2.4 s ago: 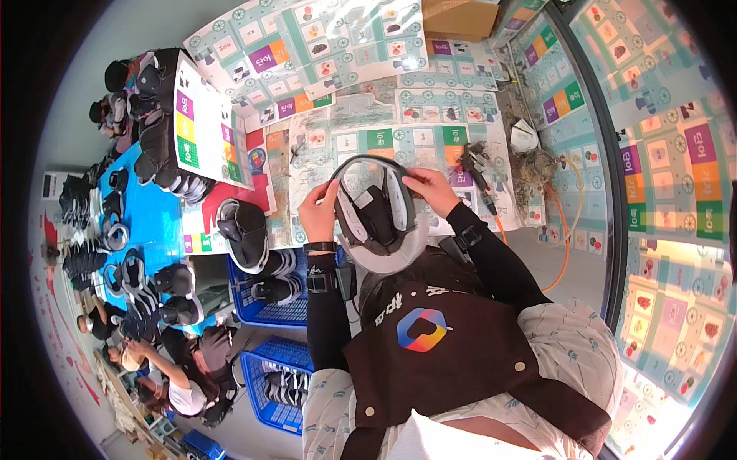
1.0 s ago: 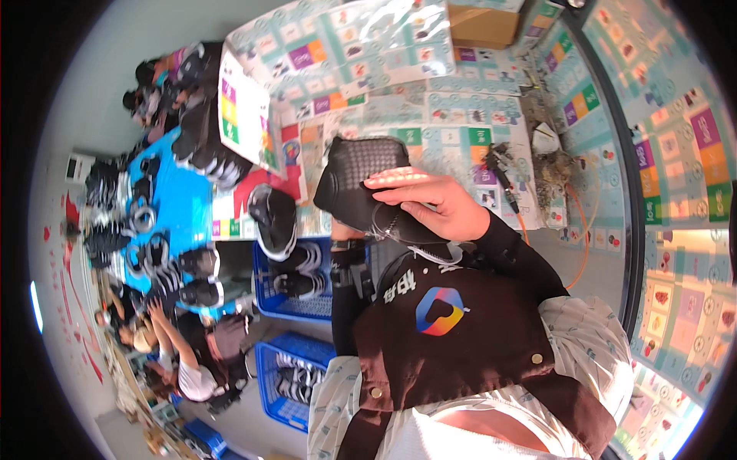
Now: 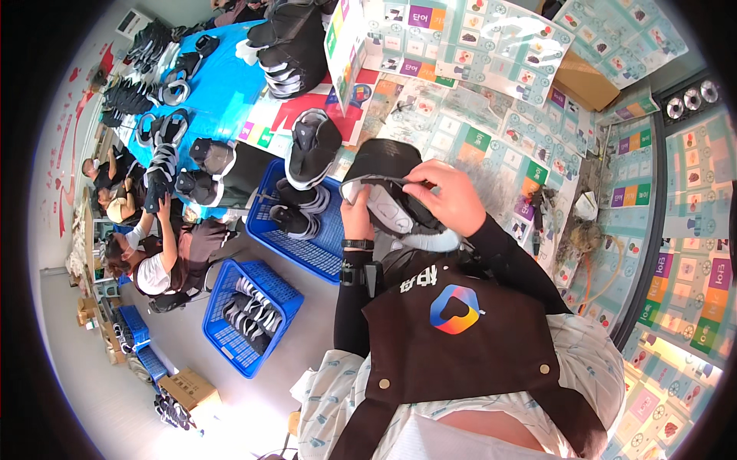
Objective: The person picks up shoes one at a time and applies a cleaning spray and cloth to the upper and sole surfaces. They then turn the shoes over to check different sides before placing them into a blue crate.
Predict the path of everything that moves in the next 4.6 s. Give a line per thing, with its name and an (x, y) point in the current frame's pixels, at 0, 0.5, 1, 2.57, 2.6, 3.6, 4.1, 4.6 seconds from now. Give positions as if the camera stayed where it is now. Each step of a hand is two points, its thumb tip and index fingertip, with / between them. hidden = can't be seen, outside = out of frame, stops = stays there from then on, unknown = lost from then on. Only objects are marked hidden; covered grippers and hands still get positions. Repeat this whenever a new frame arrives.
black shoe upper with white lining: (394, 193) (262, 217) (199, 263) (211, 234) (218, 226) (231, 238) (269, 260) (329, 250)
left hand: (368, 186)/(364, 179) (272, 243)/(278, 249) (228, 266)/(229, 281) (219, 276)/(219, 284) (231, 251)/(231, 261) (245, 280)/(235, 294) (261, 281)/(241, 283) (298, 245)/(284, 224)
right hand: (410, 188)/(412, 177) (366, 155)/(365, 150) (380, 172)/(376, 171) (357, 196)/(342, 182) (357, 190)/(337, 171) (206, 283)/(180, 274) (250, 246)/(229, 243) (316, 221)/(310, 213)

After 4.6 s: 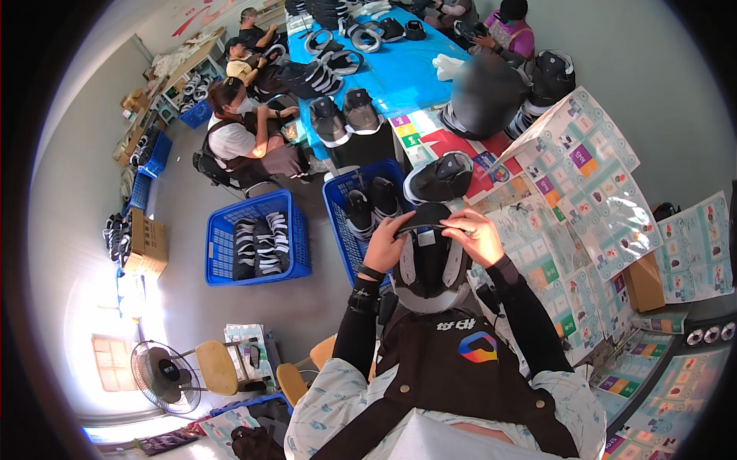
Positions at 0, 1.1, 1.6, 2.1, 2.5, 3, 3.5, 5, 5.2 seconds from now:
black shoe upper with white lining: (431, 255) (442, 269) (439, 268) (432, 271) (441, 263) (451, 259) (491, 227) (507, 283) (506, 283)
spray gun with orange hose: hidden hidden (562, 339) (562, 339) (562, 339) (562, 339) (562, 339) (552, 349) (558, 346)
left hand: (406, 233)/(413, 209) (430, 222)/(423, 225) (425, 215)/(421, 227) (425, 218)/(424, 226) (425, 225)/(425, 228) (437, 209)/(437, 216) (444, 195)/(456, 192) (514, 258)/(512, 256) unknown
right hand: (447, 230)/(447, 220) (464, 232)/(467, 230) (500, 225)/(490, 207) (453, 247)/(439, 231) (479, 242)/(481, 246) (491, 230)/(484, 231) (548, 239)/(555, 229) (542, 354)/(555, 353) (554, 349)/(557, 348)

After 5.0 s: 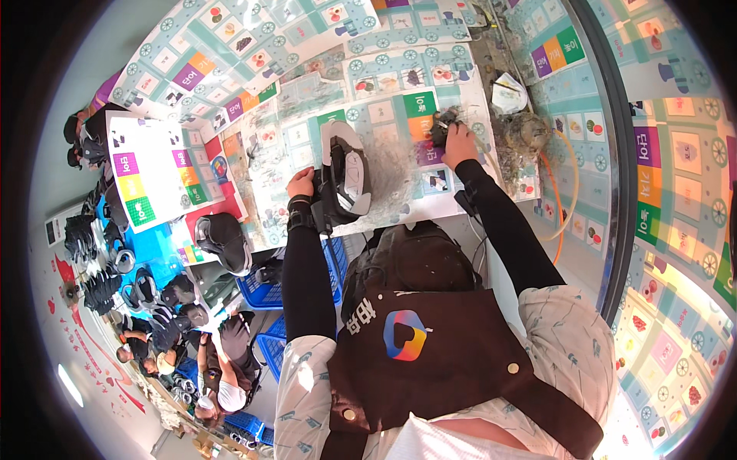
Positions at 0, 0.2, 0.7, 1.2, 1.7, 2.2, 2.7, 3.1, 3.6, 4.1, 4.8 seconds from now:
black shoe upper with white lining: (342, 176) (342, 176) (341, 176) (343, 175) (340, 157) (347, 160) (354, 167) (352, 174) (341, 177) (340, 197) (339, 202)
spray gun with orange hose: (447, 130) (442, 131) (400, 181) (397, 184) (416, 173) (403, 190) (403, 179) (413, 184) (397, 175) (383, 194) (386, 199)
right hand: (449, 145)/(454, 127) (442, 140)/(445, 131) (409, 185)/(400, 173) (404, 191)/(393, 181) (421, 186)/(419, 171) (416, 190)/(409, 181) (417, 180)/(405, 171) (427, 190)/(415, 180) (405, 186)/(397, 174) (395, 197)/(385, 187) (400, 201)/(388, 189)

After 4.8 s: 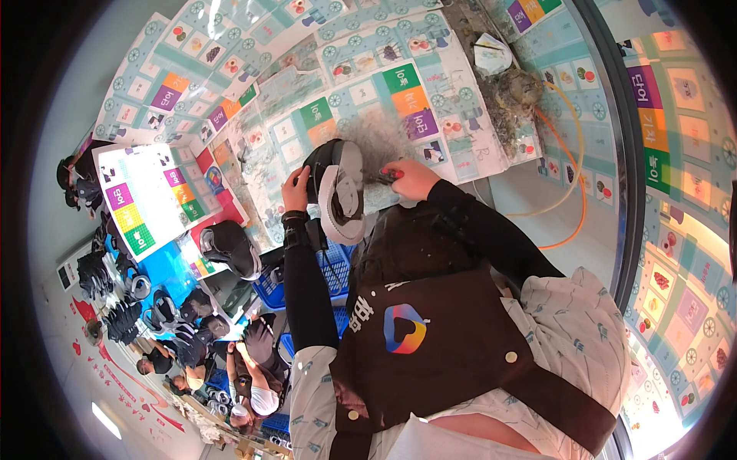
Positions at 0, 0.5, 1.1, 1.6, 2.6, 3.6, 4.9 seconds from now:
black shoe upper with white lining: (336, 189) (335, 190) (334, 190) (333, 179) (324, 128) (315, 110) (322, 152)
spray gun with orange hose: (381, 178) (383, 186) (396, 179) (426, 136) (386, 151) (386, 142) (381, 158)
left hand: (306, 167)/(305, 166) (307, 169)/(304, 167) (305, 169)/(302, 166) (307, 169)/(292, 162) (345, 116)/(340, 110) (339, 133)/(335, 113) (342, 177)/(335, 170)
right hand: (396, 179)/(383, 168) (401, 196)/(385, 186) (407, 195)/(397, 192) (434, 151)/(424, 140) (404, 157)/(397, 148) (398, 153)/(393, 142) (395, 164)/(391, 162)

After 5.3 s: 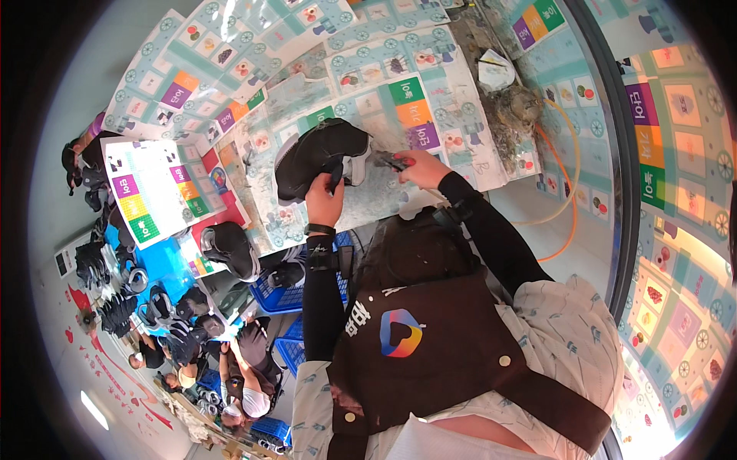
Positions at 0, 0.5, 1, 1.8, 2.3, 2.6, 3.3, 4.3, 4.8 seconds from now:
black shoe upper with white lining: (321, 158) (327, 170) (321, 178) (313, 171) (316, 161) (328, 159) (331, 159) (321, 140) (324, 143)
spray gun with orange hose: (391, 161) (445, 140) (445, 140) (445, 140) (449, 124) (434, 145) (440, 147) (469, 163) (457, 161)
left hand: (343, 178)/(335, 178) (289, 200)/(289, 188) (278, 214)/(274, 200) (273, 196)/(281, 192) (287, 178)/(295, 177) (297, 170)/(305, 170) (303, 167)/(310, 166) (277, 144)/(282, 137) (293, 144)/(298, 135)
right hand: (404, 176)/(397, 168) (382, 148)/(391, 129) (371, 137)/(360, 147) (411, 144)/(416, 125) (441, 139)/(445, 123) (403, 161)/(395, 152) (422, 159)/(416, 149) (440, 168)/(431, 151) (435, 164)/(430, 159)

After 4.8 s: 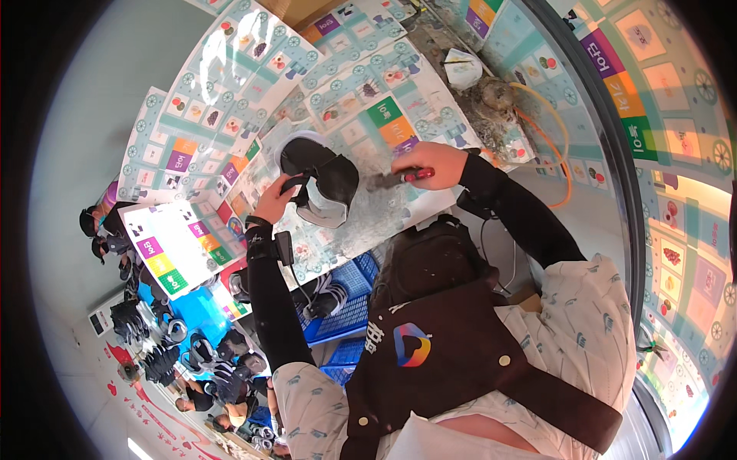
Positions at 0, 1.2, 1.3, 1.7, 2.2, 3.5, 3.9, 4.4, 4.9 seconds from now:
black shoe upper with white lining: (319, 179) (317, 307) (221, 346) outside hidden hidden hidden hidden hidden
spray gun with orange hose: (398, 178) (404, 156) (414, 158) stops
left hand: (293, 186)/(295, 176) (310, 313)/(299, 315) (243, 361)/(236, 370) (233, 422)/(219, 433) (354, 365)/(349, 364) (338, 352)/(324, 350) (334, 338)/(321, 334) (405, 342)/(395, 338) (405, 336)/(393, 337)
right hand: (416, 178)/(410, 174) (405, 144)/(398, 135) (398, 151)/(391, 143) (361, 188)/(355, 180) (312, 261)/(306, 256) (392, 256)/(395, 248) (438, 243)/(446, 238) (452, 205)/(454, 197) (432, 198)/(427, 193)

